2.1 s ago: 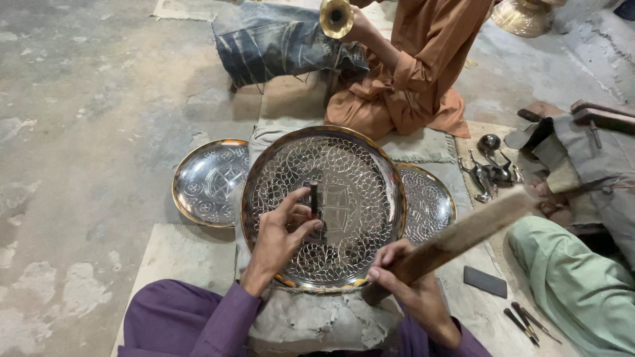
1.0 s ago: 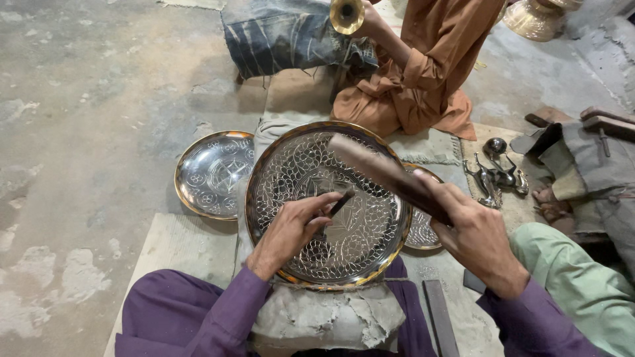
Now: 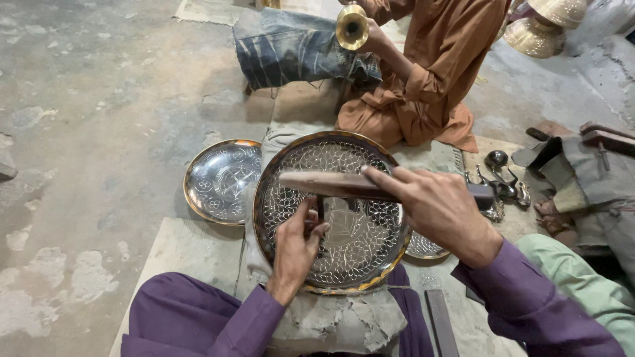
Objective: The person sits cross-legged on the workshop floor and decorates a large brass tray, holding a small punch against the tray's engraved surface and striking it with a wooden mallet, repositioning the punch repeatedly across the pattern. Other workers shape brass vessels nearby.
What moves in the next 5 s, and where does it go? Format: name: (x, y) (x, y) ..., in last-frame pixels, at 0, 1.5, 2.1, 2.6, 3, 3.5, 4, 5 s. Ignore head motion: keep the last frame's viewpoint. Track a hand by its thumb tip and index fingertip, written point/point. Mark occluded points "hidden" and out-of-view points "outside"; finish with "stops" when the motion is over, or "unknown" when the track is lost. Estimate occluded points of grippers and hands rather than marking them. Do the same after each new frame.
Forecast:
long wooden mallet stick: (382, 188) (390, 198) (413, 200) (407, 186) (394, 204) (400, 218) (406, 229) (405, 235)
small dark metal punch: (320, 211) (326, 218) (342, 212) (343, 213) (345, 214) (354, 221) (362, 230) (347, 218)
left hand: (322, 222)/(320, 199) (328, 231)/(328, 207) (337, 229)/(344, 204) (340, 229)/(346, 200) (339, 227)/(350, 203) (346, 236)/(361, 208) (346, 245)/(367, 223) (337, 234)/(351, 210)
right hand: (402, 192)/(365, 164) (402, 208)/(378, 176) (434, 246)/(437, 202) (428, 235)/(431, 189) (436, 238)/(415, 192) (433, 255)/(429, 217) (422, 271)/(428, 239) (426, 279)/(427, 244)

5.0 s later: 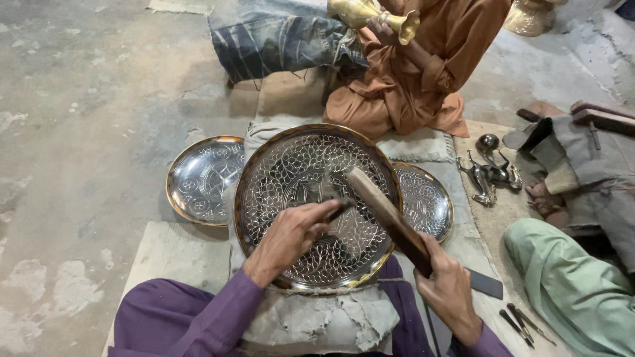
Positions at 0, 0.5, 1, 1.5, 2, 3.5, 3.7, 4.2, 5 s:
long wooden mallet stick: (397, 226) (394, 194) (377, 173) (363, 176) (382, 188) (403, 237) (419, 247) (429, 261) (396, 223)
small dark metal punch: (337, 212) (324, 203) (314, 203) (314, 203) (321, 202) (346, 227) (348, 230) (349, 235) (331, 211)
left hand: (327, 229)/(341, 204) (323, 222)/(326, 190) (320, 221)/(317, 196) (321, 219)/(316, 196) (322, 219)/(326, 194) (327, 232)/(352, 218) (323, 230)/(352, 220) (332, 232)/(356, 224) (319, 225)/(333, 201)
right hand: (420, 268)/(420, 234) (410, 240)/(413, 193) (410, 210)/(393, 154) (394, 206)/(368, 155) (416, 211)/(387, 164) (407, 276)/(417, 242) (404, 275)/(419, 251) (406, 282)/(422, 262) (422, 255)/(413, 212)

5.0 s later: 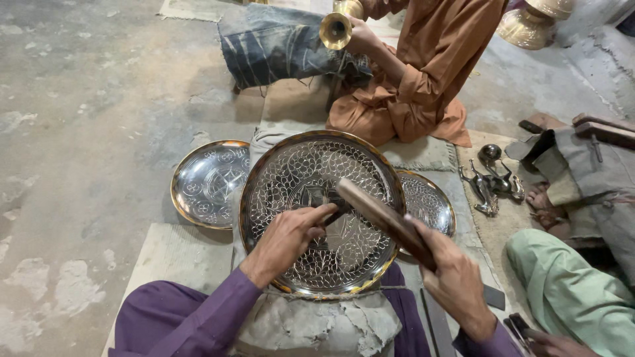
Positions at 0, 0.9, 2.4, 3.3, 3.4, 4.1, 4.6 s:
long wooden mallet stick: (399, 230) (354, 173) (384, 197) (424, 284) (419, 266) (419, 249) (416, 244)
small dark metal punch: (334, 216) (306, 211) (319, 212) (347, 246) (341, 221) (349, 230) (313, 198)
left hand: (322, 230)/(336, 207) (311, 223)/(303, 196) (319, 230)/(317, 199) (330, 245)/(350, 235) (329, 232)/(349, 212) (329, 238)/(353, 221) (312, 218)/(315, 186)
right hand: (424, 263)/(416, 220) (395, 181)/(356, 144) (401, 213)/(377, 174) (415, 287)/(432, 273) (420, 289)/(430, 267) (423, 270)/(434, 246) (395, 263)/(402, 251)

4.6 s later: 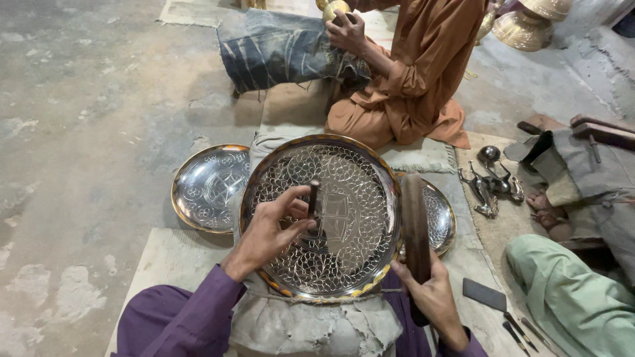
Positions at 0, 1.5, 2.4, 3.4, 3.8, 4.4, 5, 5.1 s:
long wooden mallet stick: (417, 246) (422, 218) (431, 267) (404, 264) (432, 243) (399, 207) (399, 206) (413, 223)
small dark metal punch: (313, 201) (344, 224) (353, 238) (349, 235) (349, 230) (320, 217) stops
left hand: (312, 222)/(315, 189) (331, 239)/(349, 213) (333, 246)/(357, 228) (333, 244)/(360, 228) (332, 240)/(354, 219) (321, 233)/(324, 208) (321, 232)/(322, 206) (323, 235)/(327, 204)
right hand: (396, 265)/(402, 253) (423, 253)/(435, 206) (415, 287)/(432, 262) (413, 291)/(418, 253) (418, 269)/(438, 233) (422, 222)/(390, 185) (430, 239)/(402, 181) (439, 247)/(407, 196)

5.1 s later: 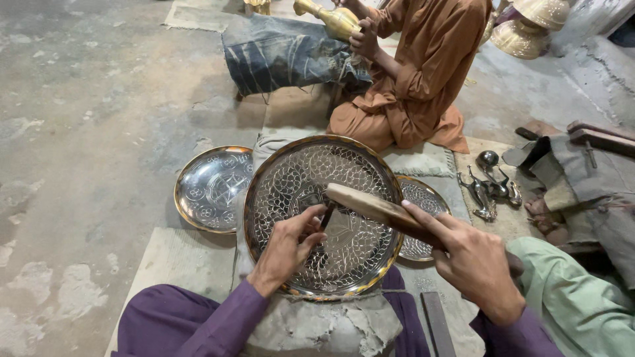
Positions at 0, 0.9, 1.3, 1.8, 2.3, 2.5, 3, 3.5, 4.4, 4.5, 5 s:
long wooden mallet stick: (412, 224) (418, 245) (403, 268) (412, 287) (422, 300) (429, 293) (416, 274) (418, 258) (409, 257) (423, 252) (427, 251)
small dark metal punch: (325, 218) (346, 231) (352, 245) (348, 255) (350, 258) (348, 259) (344, 225) stops
left hand: (323, 235)/(328, 206) (334, 243)/(353, 219) (335, 247)/(360, 236) (335, 251)/(356, 249) (333, 247)/(359, 250) (332, 249)/(358, 251) (332, 239)/(354, 208) (333, 243)/(354, 218) (330, 242)/(352, 218) (331, 243)/(350, 217) (328, 244)/(347, 217)
right hand: (438, 249)/(407, 198) (419, 271)/(427, 248) (413, 293)/(421, 271) (412, 293)/(429, 279) (407, 296)/(429, 282) (410, 293)/(429, 285) (417, 300)/(425, 277) (419, 292)/(432, 253) (423, 289)/(422, 246) (425, 285)/(442, 242) (423, 283)/(443, 242)

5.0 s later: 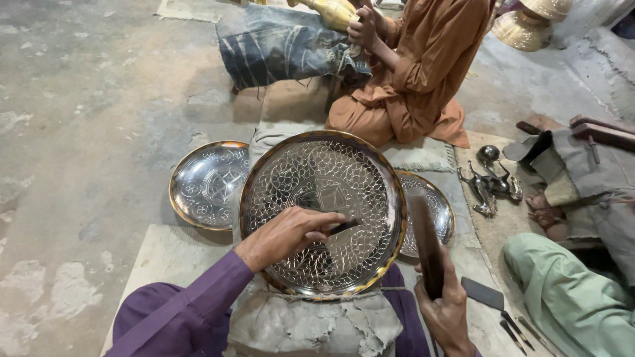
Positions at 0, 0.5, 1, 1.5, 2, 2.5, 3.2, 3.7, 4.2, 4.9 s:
long wooden mallet stick: (427, 248) (410, 255) (403, 259) (419, 252) (409, 262) (430, 259) (410, 242) (417, 182) (372, 234) (438, 246)
small dark metal punch: (342, 227) (341, 229) (341, 231) (353, 228) (353, 234) (353, 229) (339, 216) (294, 216) (281, 147) (306, 204)
left hand: (327, 241)/(347, 214) (326, 243)/(349, 215) (324, 243)/(347, 218) (335, 241)/(358, 217) (332, 237)/(359, 222) (334, 238)/(359, 217) (328, 231)/(342, 207) (296, 226)/(292, 210) (285, 153)/(282, 141) (313, 217)/(305, 190)
right hand: (423, 280)/(444, 239) (416, 289)/(425, 244) (421, 295)/(420, 249) (423, 289)/(436, 248) (420, 297)/(426, 260) (423, 286)/(444, 252) (435, 269)/(423, 231) (402, 209)/(412, 186) (371, 274)/(380, 242) (372, 286)/(381, 269)

